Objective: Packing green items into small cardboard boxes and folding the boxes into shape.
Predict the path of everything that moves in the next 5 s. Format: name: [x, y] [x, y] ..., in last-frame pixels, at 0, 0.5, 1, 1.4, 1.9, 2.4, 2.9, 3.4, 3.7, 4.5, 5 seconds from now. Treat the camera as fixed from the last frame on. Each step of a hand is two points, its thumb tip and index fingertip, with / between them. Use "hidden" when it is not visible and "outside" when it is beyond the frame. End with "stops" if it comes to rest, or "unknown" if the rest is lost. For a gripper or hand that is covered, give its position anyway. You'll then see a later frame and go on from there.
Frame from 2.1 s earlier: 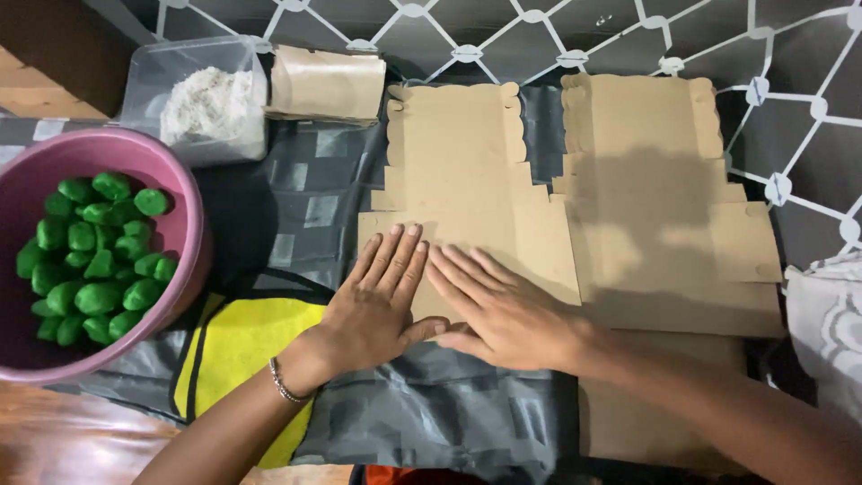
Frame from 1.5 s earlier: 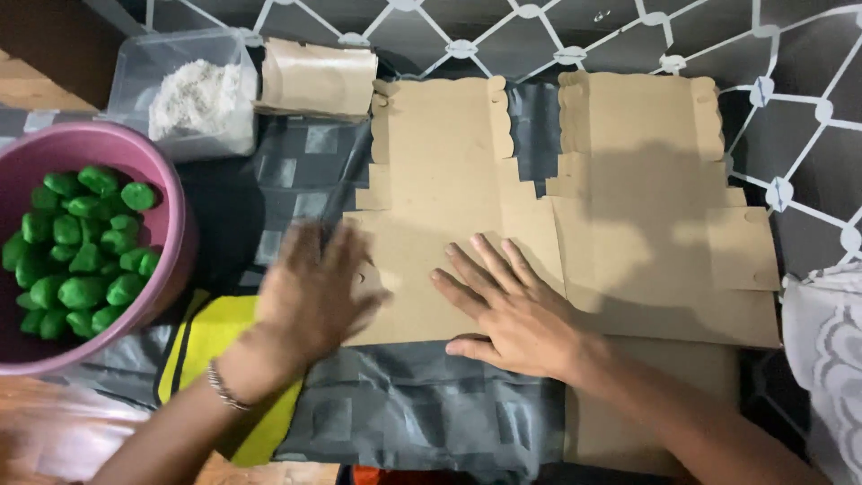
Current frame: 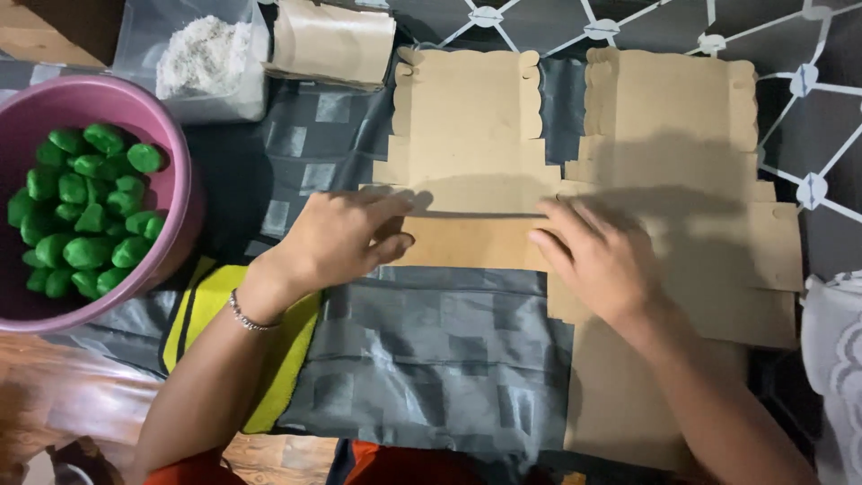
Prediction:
brown cardboard box blank: [467, 172] [467, 168] [469, 160] [476, 153] stops
left hand: [404, 244]/[411, 214] [402, 231]/[410, 199] [398, 219]/[395, 192] [456, 329]/[461, 239] [453, 332]/[455, 228] [461, 341]/[463, 237] [439, 322]/[430, 218] [435, 312]/[434, 214] [435, 307]/[432, 214] [433, 289]/[429, 201] [445, 312]/[437, 219]
right hand: [531, 236]/[537, 205] [469, 323]/[483, 237] [464, 320]/[478, 232] [475, 300]/[495, 215] [470, 323]/[482, 228] [479, 313]/[499, 221] [449, 336]/[443, 253] [566, 299]/[540, 273] [492, 311]/[468, 239] [534, 268]/[516, 248] [536, 275]/[515, 247]

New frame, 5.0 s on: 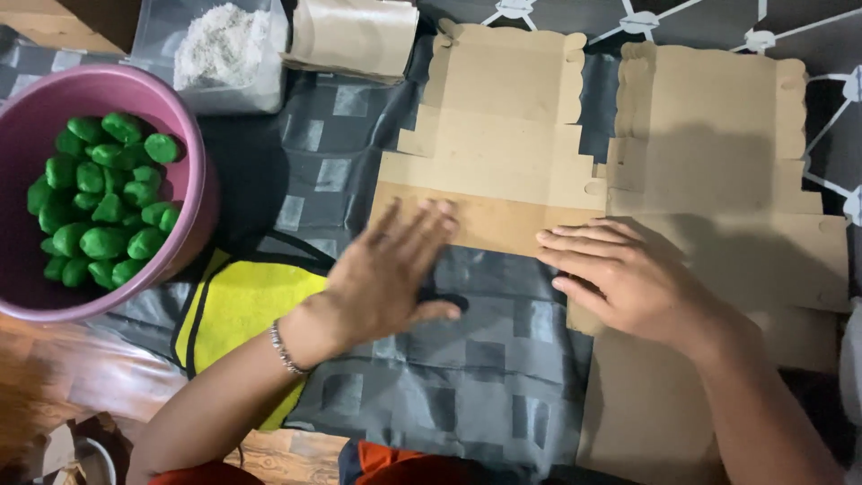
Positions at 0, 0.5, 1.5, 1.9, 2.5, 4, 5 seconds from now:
left hand: [461, 318]/[456, 221] [482, 325]/[488, 225] [447, 308]/[433, 205] [470, 285]/[441, 202] [506, 248]/[455, 221] [403, 234]/[411, 198] [417, 228]/[393, 199]
right hand: [558, 285]/[536, 254] [559, 293]/[533, 255] [497, 261]/[519, 210] [544, 268]/[561, 215] [569, 216]/[574, 213] [506, 255]/[539, 244] [537, 252]/[545, 240]

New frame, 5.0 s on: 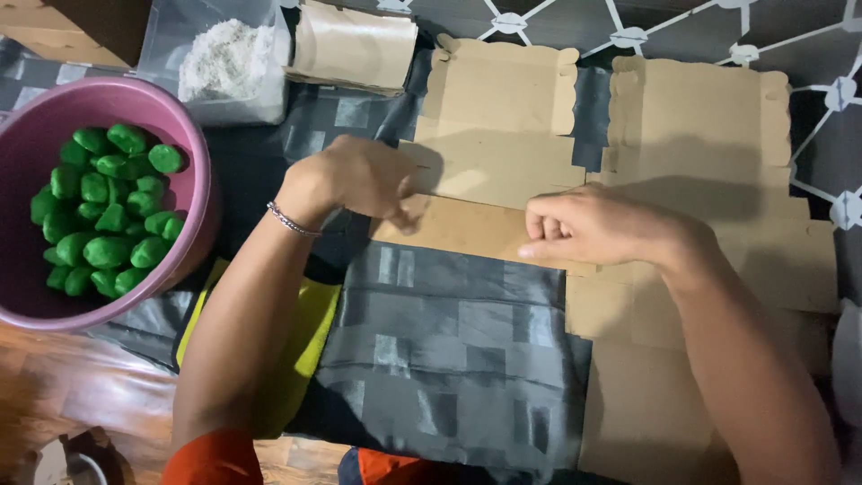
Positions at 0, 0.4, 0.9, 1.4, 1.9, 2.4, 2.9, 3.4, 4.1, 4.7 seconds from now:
left hand: [418, 233]/[395, 205] [474, 253]/[463, 225] [492, 240]/[455, 214] [414, 224]/[391, 204] [408, 236]/[389, 218] [460, 257]/[461, 186] [489, 248]/[478, 172] [498, 257]/[471, 168] [475, 241]/[462, 145] [501, 256]/[501, 163]
right hand: [536, 255]/[544, 244] [527, 262]/[544, 243] [510, 257]/[541, 242] [521, 253]/[539, 234] [537, 261]/[549, 247] [529, 267]/[556, 251] [516, 260]/[554, 245] stops

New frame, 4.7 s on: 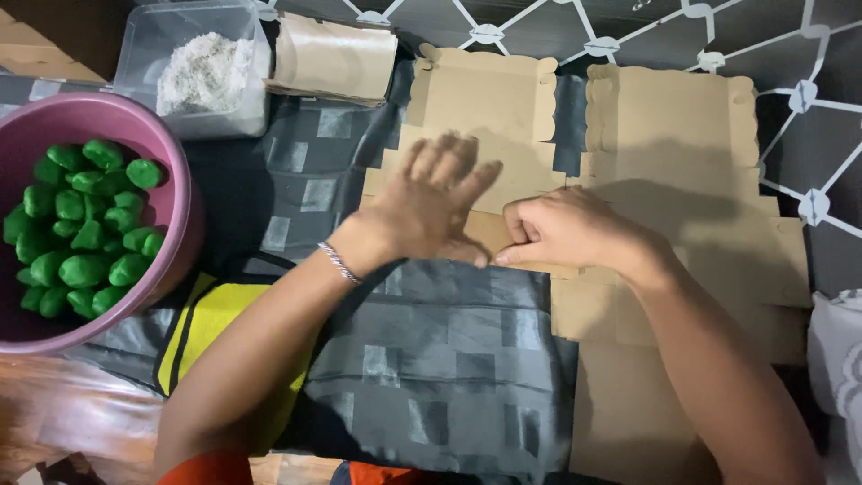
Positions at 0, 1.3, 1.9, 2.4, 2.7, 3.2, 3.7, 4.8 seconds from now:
left hand: [489, 264]/[486, 172] [417, 263]/[480, 169] [424, 262]/[474, 162] [446, 265]/[470, 160] [476, 271]/[483, 155] [474, 265]/[479, 157] [458, 251]/[470, 159] [434, 265]/[468, 167]
right hand: [503, 263]/[527, 247] [512, 274]/[527, 247] [511, 273]/[524, 246] [505, 268]/[525, 247] [502, 264]/[526, 246] [485, 256]/[527, 243] [516, 278]/[524, 244] [511, 271]/[522, 237]

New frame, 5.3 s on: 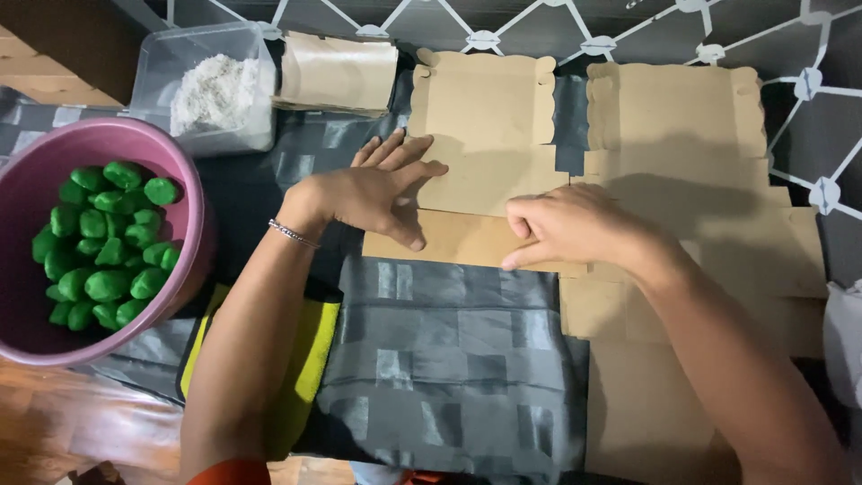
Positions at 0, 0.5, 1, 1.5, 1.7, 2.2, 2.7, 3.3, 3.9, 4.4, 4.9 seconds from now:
left hand: [427, 255]/[444, 167] [462, 240]/[439, 173] [448, 260]/[461, 170] [479, 261]/[464, 186] [456, 266]/[464, 184] [401, 249]/[436, 179] [458, 240]/[456, 163] [434, 263]/[444, 143] [431, 262]/[439, 150] [413, 262]/[428, 152] [491, 272]/[510, 158]
right hand: [510, 264]/[528, 235] [504, 268]/[530, 235] [515, 280]/[527, 237] [506, 261]/[529, 236] [511, 265]/[538, 240] [502, 258]/[529, 239] [547, 267]/[531, 239] [537, 259]/[519, 233] [457, 276]/[477, 243] [558, 275]/[568, 242] [559, 274]/[565, 248]

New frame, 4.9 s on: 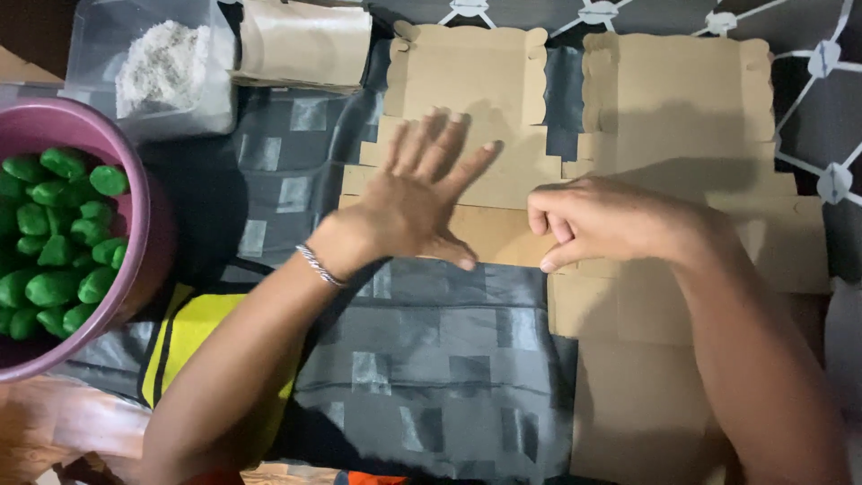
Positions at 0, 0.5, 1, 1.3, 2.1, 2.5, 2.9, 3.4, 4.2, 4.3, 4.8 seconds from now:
brown cardboard box blank: [462, 156] [465, 155] [463, 149] [447, 165] [458, 165] [465, 142] [468, 152] [458, 161] stops
left hand: [475, 269]/[496, 144] [446, 245]/[450, 119] [384, 252]/[429, 159] [417, 251]/[427, 225] [377, 186]/[406, 136] [372, 117]/[402, 52] [441, 212]/[450, 150] [446, 224]/[432, 166] [437, 222]/[430, 158] [466, 230]/[443, 158] [381, 223]/[397, 154]
right hand: [548, 271]/[555, 243] [518, 259]/[555, 237] [525, 268]/[562, 229] [526, 278]/[518, 201] [565, 192]/[561, 79] [566, 137]/[604, 15] [551, 157]/[572, 58] [485, 228]/[500, 212] [490, 236]/[499, 215] [488, 236]/[500, 214] [494, 233]/[503, 213]

